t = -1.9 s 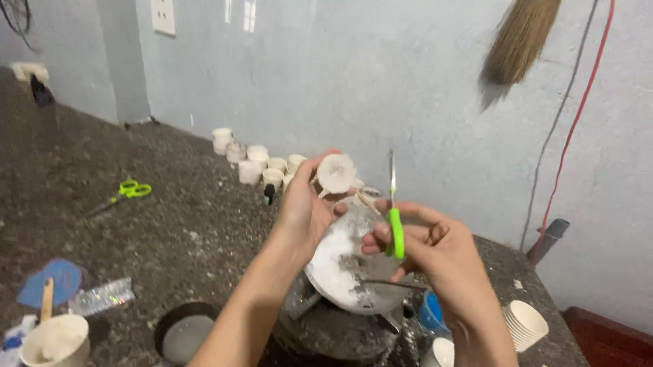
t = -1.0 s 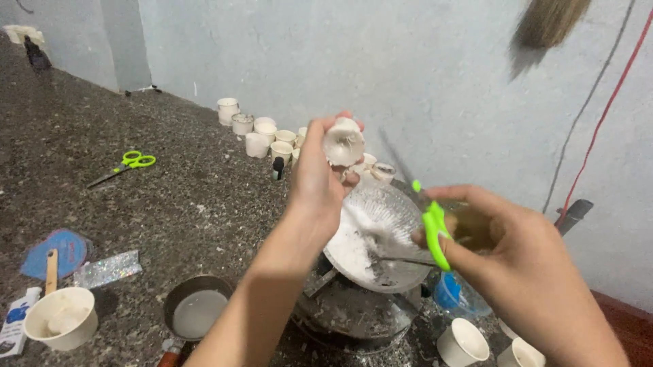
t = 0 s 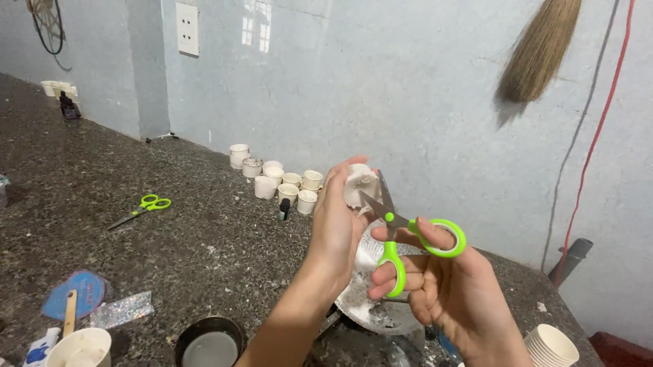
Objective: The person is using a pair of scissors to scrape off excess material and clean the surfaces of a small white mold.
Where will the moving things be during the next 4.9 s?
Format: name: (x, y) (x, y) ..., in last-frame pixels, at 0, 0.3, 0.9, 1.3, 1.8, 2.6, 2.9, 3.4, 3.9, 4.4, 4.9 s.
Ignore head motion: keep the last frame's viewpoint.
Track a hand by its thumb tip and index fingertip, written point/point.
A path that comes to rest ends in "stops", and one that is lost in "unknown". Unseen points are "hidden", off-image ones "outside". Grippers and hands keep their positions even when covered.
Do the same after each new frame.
small white molded piece: (361, 186) (358, 187) (357, 180) (339, 179) (357, 177) (367, 184) (369, 179) (358, 168) (384, 193) stops
green-handled scissors: (393, 223) (395, 222) (378, 225) (354, 236) (371, 234) (385, 230) (385, 229) (359, 229) (392, 256) (388, 246) (388, 245)
left hand: (342, 171)/(367, 161) (338, 174)/(363, 162) (353, 160)/(360, 169) (336, 152)/(344, 155) (343, 153)/(362, 170) (349, 166)/(368, 177) (349, 160)/(381, 164) (372, 167)/(371, 150) (403, 197)/(405, 182) (372, 181)/(392, 185) (370, 183)/(386, 181)
right hand: (420, 221)/(372, 237) (420, 221)/(373, 235) (397, 231)/(363, 237) (352, 253)/(336, 251) (367, 260)/(354, 250) (390, 236)/(367, 248) (388, 238)/(367, 248) (383, 272)/(336, 241) (389, 251)/(377, 266) (378, 257)/(382, 271) (380, 254)/(394, 273)

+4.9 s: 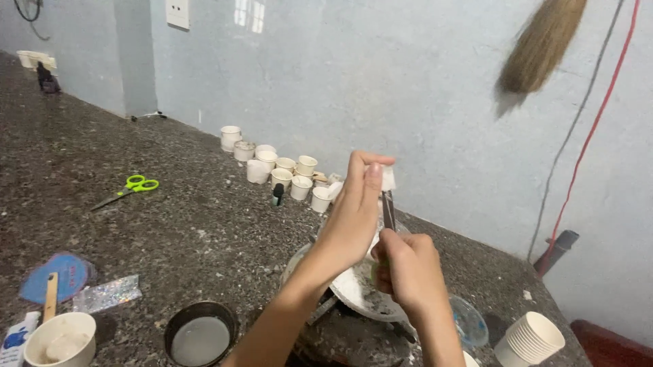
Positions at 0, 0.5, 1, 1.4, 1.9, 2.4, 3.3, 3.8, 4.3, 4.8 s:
small white molded piece: (385, 178) (388, 185) (385, 177) (374, 181) (368, 184) (387, 206) (368, 184) (374, 188) (379, 191) (384, 188)
green-handled scissors: (390, 232) (395, 238) (380, 240) (405, 244) (435, 214) (437, 215) (436, 220) (405, 230) (406, 238) (415, 233)
left hand: (375, 168)/(391, 167) (379, 174)/(392, 177) (369, 164)/(386, 165) (359, 163)/(371, 172) (355, 167)/(369, 171) (388, 182)/(399, 200) (350, 157)/(376, 175) (369, 160)/(388, 173) (381, 165)/(387, 175) (373, 160)/(402, 188)
right hand: (381, 242)/(395, 261) (385, 255)/(395, 269) (377, 253)/(385, 263) (401, 253)/(382, 278) (439, 241)/(429, 212) (431, 265)/(435, 214) (441, 261)/(433, 221) (414, 264)/(406, 242) (408, 271)/(400, 255) (415, 253)/(405, 246)

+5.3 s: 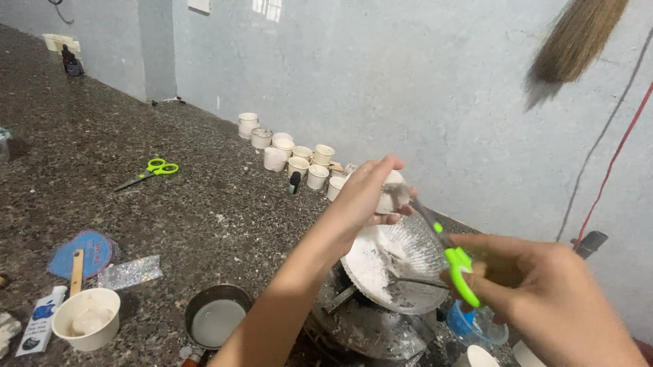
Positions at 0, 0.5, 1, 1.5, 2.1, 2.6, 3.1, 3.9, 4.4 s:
small white molded piece: (393, 192) (391, 184) (402, 185) (391, 184) (414, 193) (400, 179) (402, 156) (413, 166) (401, 160)
green-handled scissors: (442, 236) (433, 243) (429, 247) (441, 247) (439, 253) (452, 245) (435, 222) (443, 220) (440, 229)
left hand: (399, 165)/(407, 170) (386, 154)/(392, 165) (400, 158)/(406, 163) (391, 158)/(399, 161) (446, 199)/(431, 167) (394, 146)/(416, 160) (378, 127)/(416, 129) (457, 184)/(436, 157) (445, 183)/(419, 144)
right hand: (450, 273)/(440, 251) (437, 283)/(426, 256) (445, 285)/(429, 260) (446, 284)/(439, 265) (442, 283)/(436, 264) (451, 278)/(449, 265) (432, 249)/(416, 242) (443, 240)/(420, 240) (437, 269)/(427, 232)

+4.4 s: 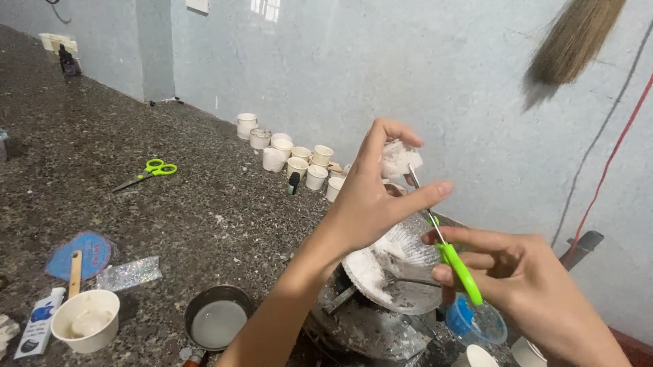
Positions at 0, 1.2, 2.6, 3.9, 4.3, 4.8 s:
small white molded piece: (401, 161) (409, 163) (413, 176) (407, 172) (407, 179) (404, 180)
left hand: (444, 184)/(418, 146) (426, 155)/(428, 152) (440, 181)/(427, 157) (430, 175)/(416, 158) (441, 192)/(418, 162) (430, 188)/(418, 167)
right hand: (436, 269)/(426, 233) (436, 274)/(443, 249) (434, 266)/(449, 237) (422, 264)/(429, 224) (418, 262)/(432, 232) (432, 261)/(427, 230)

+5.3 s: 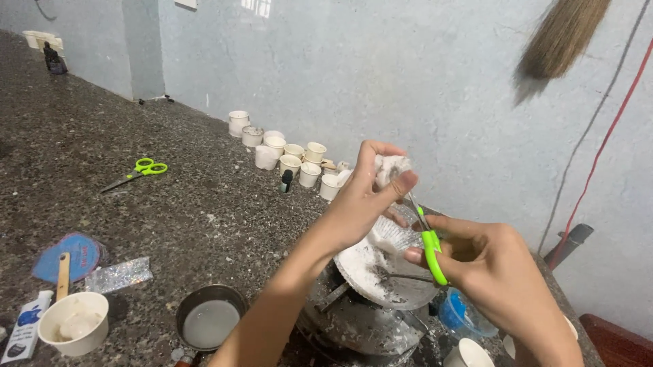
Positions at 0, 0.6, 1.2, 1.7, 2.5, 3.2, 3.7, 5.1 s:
left hand: (411, 173)/(402, 156) (420, 181)/(409, 170) (414, 176)/(402, 162) (416, 171)/(407, 167) (414, 174)/(403, 160) (416, 177)/(404, 157) (417, 175)/(409, 158) (421, 184)/(413, 169)
right hand: (406, 254)/(414, 227) (410, 257)/(422, 233) (405, 257)/(416, 225) (409, 270)/(418, 234) (403, 268)/(412, 219) (410, 258)/(411, 230) (414, 262)/(412, 227) (420, 268)/(416, 234)

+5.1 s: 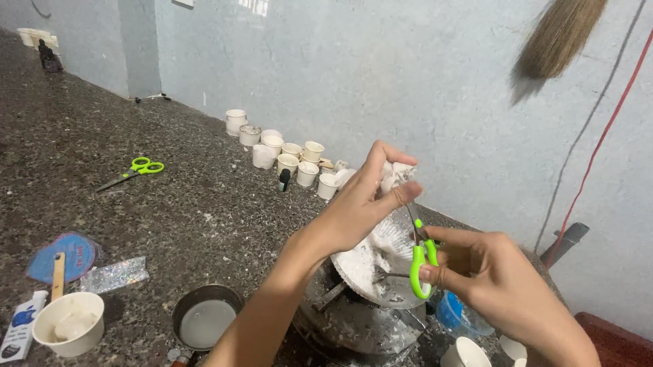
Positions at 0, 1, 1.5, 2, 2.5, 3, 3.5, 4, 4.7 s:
small white molded piece: (397, 178) (397, 178) (405, 181) (393, 174) (401, 174) (400, 171) (383, 170) (383, 185) (394, 179)
green-handled scissors: (419, 230) (423, 228) (430, 232) (429, 230) (435, 228) (435, 229) (414, 224) (424, 235) (426, 231)
left hand: (419, 183)/(411, 168) (417, 191)/(407, 165) (421, 192)/(414, 170) (414, 175)/(410, 165) (417, 179)/(413, 163) (418, 182)/(413, 160) (404, 175)/(396, 161) (412, 199)/(392, 174) (414, 193)/(406, 171)
right hand: (417, 267)/(414, 233) (420, 267)/(417, 232) (428, 275)/(422, 237) (431, 271)/(424, 234) (433, 265)/(430, 227) (432, 264)/(430, 226) (401, 260)/(405, 237) (413, 267)/(419, 243) (420, 264)/(417, 233)

